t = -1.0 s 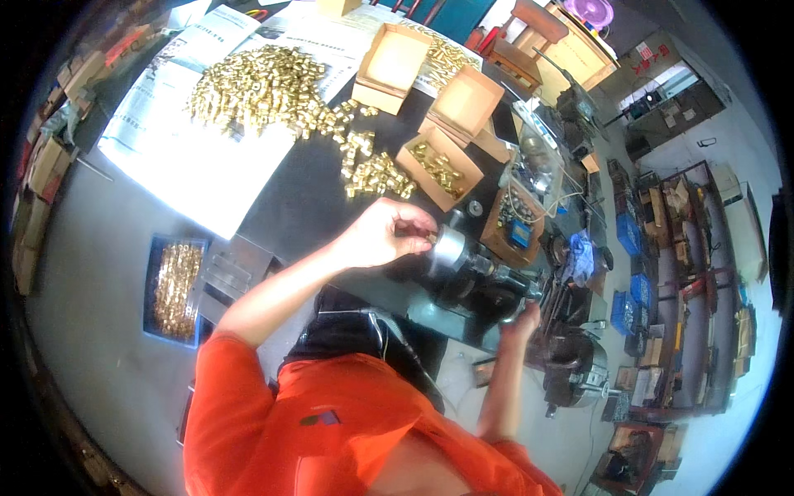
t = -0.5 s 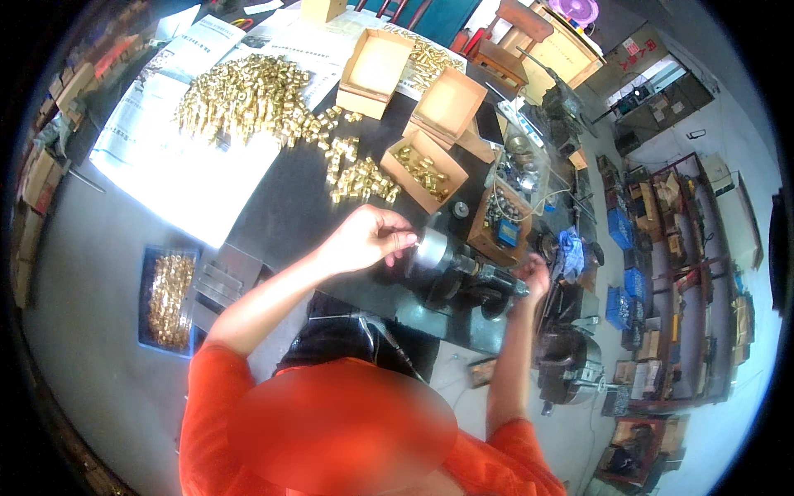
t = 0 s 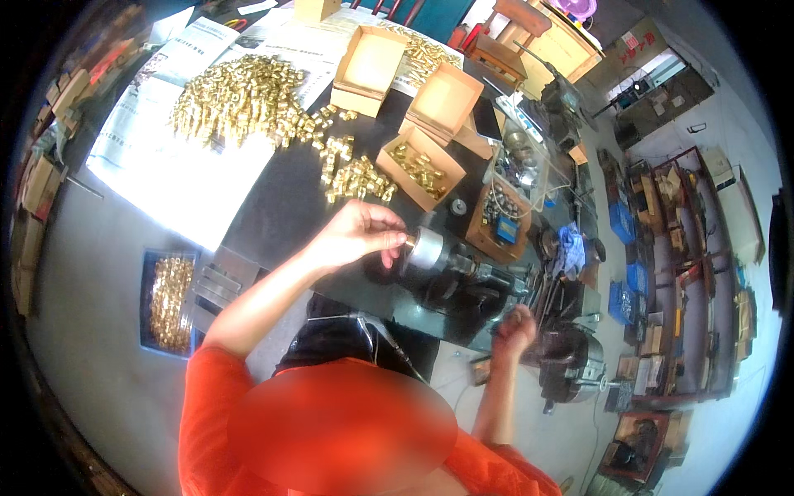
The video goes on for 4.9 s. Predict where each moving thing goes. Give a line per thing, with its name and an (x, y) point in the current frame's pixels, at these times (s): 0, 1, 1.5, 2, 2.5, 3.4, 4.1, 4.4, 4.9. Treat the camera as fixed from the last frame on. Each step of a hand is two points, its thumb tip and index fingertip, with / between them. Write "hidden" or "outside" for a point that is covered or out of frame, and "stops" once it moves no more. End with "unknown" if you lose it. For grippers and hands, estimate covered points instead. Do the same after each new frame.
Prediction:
small brass fitting: hidden hidden hidden (383, 238) (413, 237) stops
metal machine crank handle: (515, 315) (511, 309) (509, 310) (512, 312) (515, 314) (543, 306) (516, 304) (531, 315) (527, 281)
left hand: (403, 238)/(405, 240) (393, 206)/(389, 195) (379, 229)/(378, 222) (381, 237)/(380, 231) (406, 243)/(410, 233) stops
right hand: (527, 308)/(520, 305) (520, 303)/(516, 301) (522, 306)/(515, 303) (521, 309)/(517, 304) (526, 313)/(520, 308) (560, 301)/(553, 294) (524, 293)/(516, 289) (546, 318)/(539, 310) (535, 264)/(529, 259)

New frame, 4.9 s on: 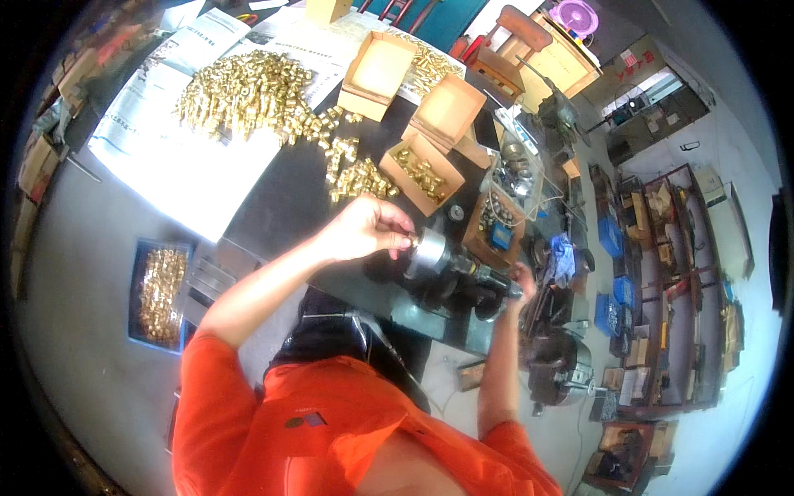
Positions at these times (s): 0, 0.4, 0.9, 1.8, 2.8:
metal machine crank handle: (517, 285) (527, 319) (503, 303) (502, 310) (521, 322)
left hand: (408, 243)/(413, 236) (396, 240)/(398, 233) (414, 175)/(420, 164) (362, 218)/(359, 216) (405, 244)/(410, 236)
right hand: (525, 269)/(520, 264) (548, 319)/(538, 314) (512, 295)/(506, 289) (511, 303)/(506, 298) (537, 319)/(530, 313)

